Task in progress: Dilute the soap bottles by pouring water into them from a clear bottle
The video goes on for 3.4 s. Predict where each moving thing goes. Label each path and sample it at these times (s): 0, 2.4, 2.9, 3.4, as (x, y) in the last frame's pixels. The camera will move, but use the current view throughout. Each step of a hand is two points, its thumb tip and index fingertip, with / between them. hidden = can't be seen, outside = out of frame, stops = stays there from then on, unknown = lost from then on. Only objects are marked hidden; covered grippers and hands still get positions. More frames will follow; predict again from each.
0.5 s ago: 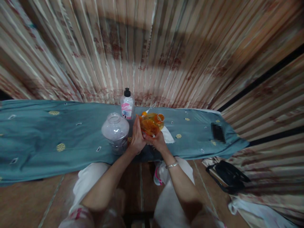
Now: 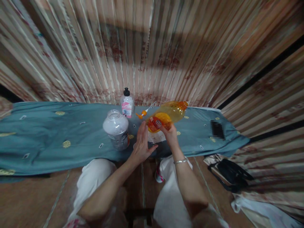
orange dish soap bottle: (166, 116) hidden (104, 152) (96, 152)

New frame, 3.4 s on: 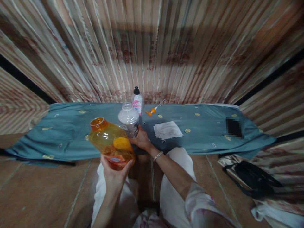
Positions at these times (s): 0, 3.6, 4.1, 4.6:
orange dish soap bottle: (112, 144) (168, 116) (159, 116) hidden
large clear water bottle: (129, 120) (197, 110) (194, 111) (190, 111)
left hand: (131, 159)/(109, 148) (169, 133)/(159, 115) (159, 132)/(151, 115) unknown
right hand: (126, 139)/(132, 127) (178, 122)/(188, 119) (177, 123)/(188, 120) (174, 123)/(186, 120)

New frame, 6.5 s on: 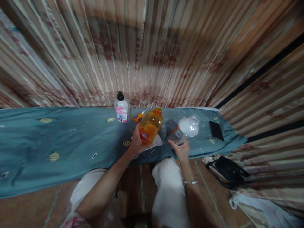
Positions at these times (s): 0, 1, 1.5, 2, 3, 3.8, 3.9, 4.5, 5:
orange dish soap bottle: (151, 126) (155, 129) (156, 128) (158, 130) (159, 127) stops
large clear water bottle: (184, 131) (184, 132) (187, 132) (193, 134) (196, 131) (198, 130) stops
left hand: (153, 144)/(142, 123) (153, 145)/(144, 123) (152, 144)/(145, 123) (153, 146)/(146, 124) (153, 144)/(148, 122) stops
right hand: (169, 139)/(180, 137) (179, 147)/(191, 136) (186, 148)/(195, 135) (194, 150)/(202, 137) (199, 149)/(208, 133) (202, 150)/(213, 131) stops

